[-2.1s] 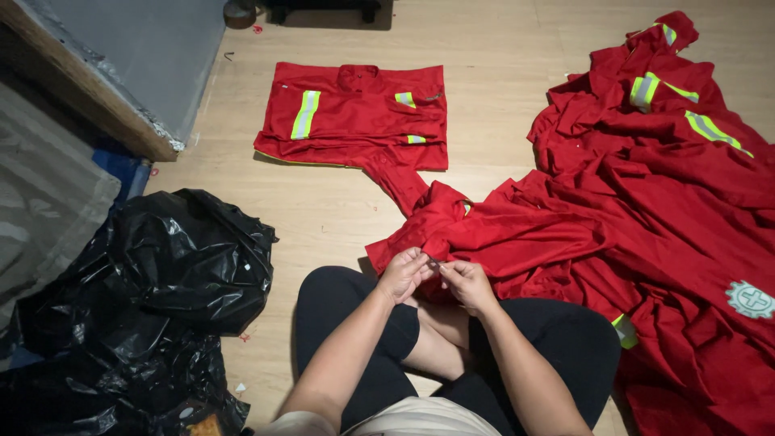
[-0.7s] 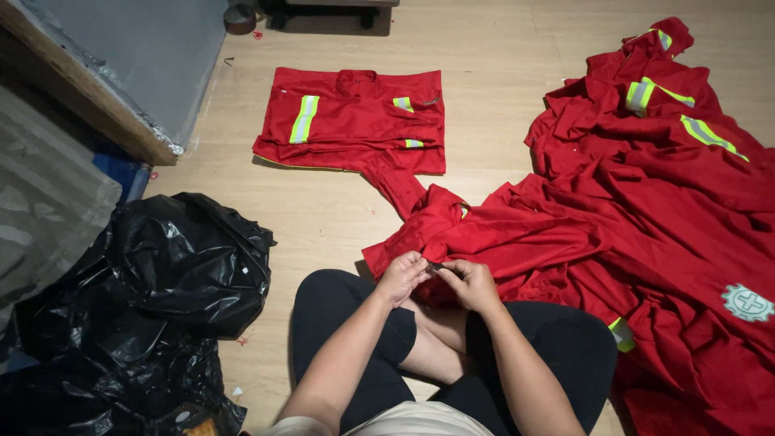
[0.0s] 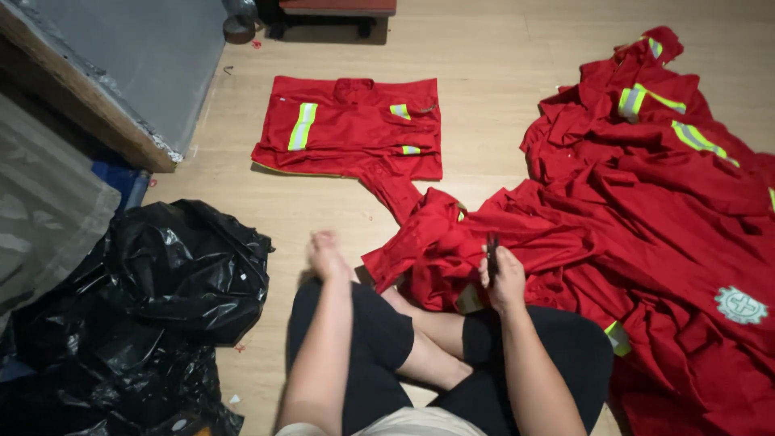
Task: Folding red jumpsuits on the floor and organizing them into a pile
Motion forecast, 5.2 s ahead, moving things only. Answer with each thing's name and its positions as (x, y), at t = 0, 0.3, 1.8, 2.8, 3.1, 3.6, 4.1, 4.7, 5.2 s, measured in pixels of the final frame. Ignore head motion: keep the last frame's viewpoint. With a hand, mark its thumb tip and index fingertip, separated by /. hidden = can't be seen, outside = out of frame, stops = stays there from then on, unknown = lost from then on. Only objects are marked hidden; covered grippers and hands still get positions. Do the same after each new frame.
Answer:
small black thread snips: (492, 252) (502, 251) hidden hidden hidden (472, 307) (552, 285) (537, 275) (515, 274)
red jumpsuit with reflective stripes: (478, 246) (478, 246) (464, 254) (468, 253) (465, 251) (468, 254) (469, 252) (467, 252) (475, 246)
left hand: (323, 233)/(324, 236) (353, 229)/(347, 227) (364, 263)/(367, 266) (460, 261)/(458, 259) (409, 239)/(410, 235) (335, 229)/(318, 230) (366, 229)/(351, 229) (369, 250)/(370, 239) (399, 232)/(402, 232)
right hand: (497, 250)/(484, 247) (486, 250)/(488, 246) (506, 249)/(516, 260) (479, 262)/(471, 251) (477, 262)/(469, 250) (496, 276)/(494, 271) (546, 267)/(550, 271) (520, 261)/(525, 260) (499, 261)/(505, 261)

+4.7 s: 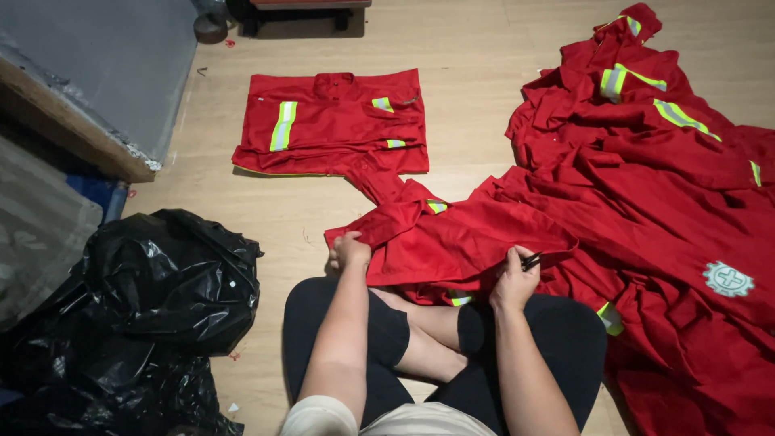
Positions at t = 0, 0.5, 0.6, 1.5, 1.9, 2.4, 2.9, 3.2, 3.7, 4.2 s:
small black thread snips: (529, 262) (507, 263) (464, 261) (467, 255) (468, 255) (469, 256) (468, 255) (467, 253) (441, 285) (437, 285)
left hand: (360, 247)/(360, 236) (389, 227)/(392, 227) (415, 248)/(419, 246) (402, 246)/(394, 243) (423, 277)/(423, 269) (379, 239)/(379, 240) (349, 235)/(360, 242) (387, 241)/(367, 231) (407, 239)/(396, 216) (401, 234)/(402, 230)
right hand: (512, 249)/(516, 248) (490, 250)/(496, 250) (451, 257)/(449, 256) (455, 247)/(455, 257) (456, 248)/(455, 257) (457, 248)/(457, 258) (456, 248)/(455, 256) (454, 249)/(454, 257) (430, 295)/(434, 299) (424, 295)/(429, 299)

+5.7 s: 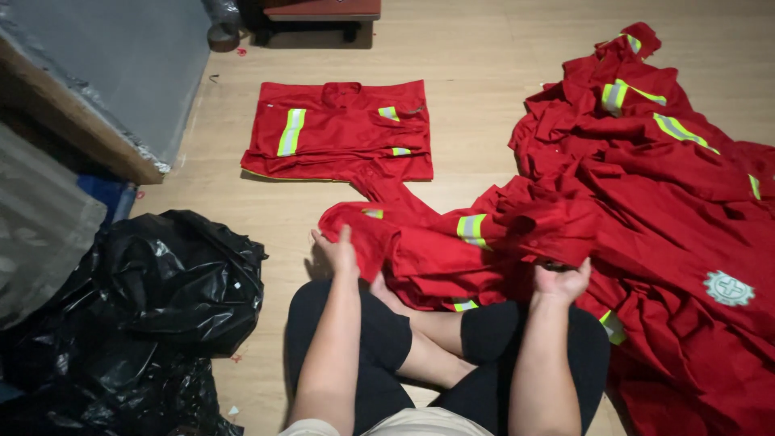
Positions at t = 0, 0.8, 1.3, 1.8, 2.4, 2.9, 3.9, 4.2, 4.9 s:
small black thread snips: (556, 265) (525, 268) (497, 265) (490, 261) (470, 264) (455, 265) (442, 272) (446, 273) hidden
red jumpsuit with reflective stripes: (458, 248) (456, 246) (447, 241) (444, 248) stops
left hand: (346, 226)/(306, 233) (470, 245)/(474, 246) (357, 227)/(347, 222) (397, 251)/(400, 244) (413, 272)/(394, 245) (428, 274)/(415, 272) (420, 269)/(420, 274) (425, 269)/(422, 274) (407, 253)/(407, 265)
right hand: (562, 245)/(556, 250) (545, 250)/(535, 253) (516, 247)/(507, 258) (475, 255)/(487, 252) (434, 277)/(429, 263) (437, 267)/(440, 267) (426, 272)/(427, 276) (430, 272)/(433, 273) (418, 283)/(413, 277)

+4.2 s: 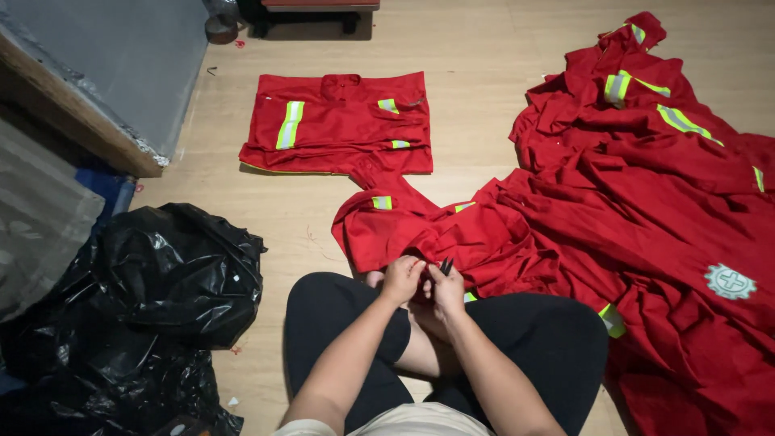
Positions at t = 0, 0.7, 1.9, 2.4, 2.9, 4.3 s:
small black thread snips: (446, 266) hidden (510, 222) hidden hidden (456, 245)
red jumpsuit with reflective stripes: (443, 239) (444, 241) (446, 236) (443, 241) (439, 238) (479, 235)
left hand: (424, 262)/(422, 267) (407, 247)/(407, 259) (378, 230)/(393, 240) (416, 273)/(405, 257) (340, 234)/(337, 232) (409, 253)/(394, 217)
right hand: (430, 265)/(433, 267) (418, 276)/(412, 271) (487, 218)/(494, 215) (487, 231)/(506, 212) (464, 218)/(470, 210) (450, 244)/(447, 239)

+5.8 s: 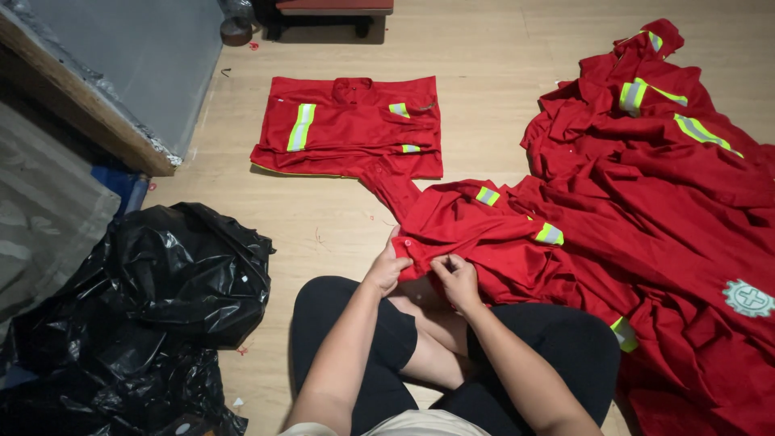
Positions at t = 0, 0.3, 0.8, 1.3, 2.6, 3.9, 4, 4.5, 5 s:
small black thread snips: (448, 265) (469, 256) (438, 272) (452, 277) (437, 275) (471, 251) (469, 254) (445, 271) (468, 251)
left hand: (417, 261)/(398, 223) (413, 258)/(392, 224) (416, 259)/(397, 225) (415, 255)/(396, 224) (420, 255)/(398, 226) (410, 269)/(409, 234) (409, 269)/(409, 234) (413, 261)/(411, 233) (417, 259)/(421, 243)
right hand: (433, 263)/(434, 262) (455, 254)/(456, 259) (428, 269)/(426, 267) (437, 285)/(436, 280) (432, 277)/(430, 269) (461, 245)/(453, 248) (461, 246)/(454, 251) (432, 264)/(432, 258) (458, 247)/(453, 255)

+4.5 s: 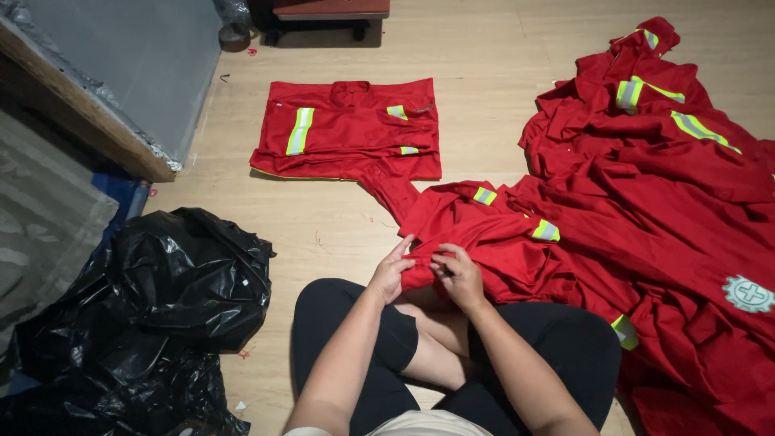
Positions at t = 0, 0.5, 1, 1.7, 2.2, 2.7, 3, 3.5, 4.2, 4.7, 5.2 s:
small black thread snips: (444, 271) (468, 251) (448, 266) (441, 254) (432, 258) (438, 255) (438, 268) (453, 267) (437, 276) stops
left hand: (413, 262)/(411, 234) (417, 260)/(421, 244) (420, 259)/(416, 236) (412, 254)/(407, 230) (412, 254)/(409, 230) (414, 257)/(411, 234) (418, 257)/(421, 236) (375, 240)/(376, 243) (398, 248)/(381, 224) (403, 252)/(387, 224) (422, 279)/(408, 243)
right hand: (432, 265)/(432, 258) (457, 247)/(453, 255) (433, 264)/(436, 259) (439, 265)/(437, 241) (430, 267)/(432, 248) (435, 260)/(434, 246) (424, 277)/(426, 261) (444, 274)/(444, 267) (436, 277)/(437, 275) (428, 281)/(425, 268) (428, 273)/(427, 256)

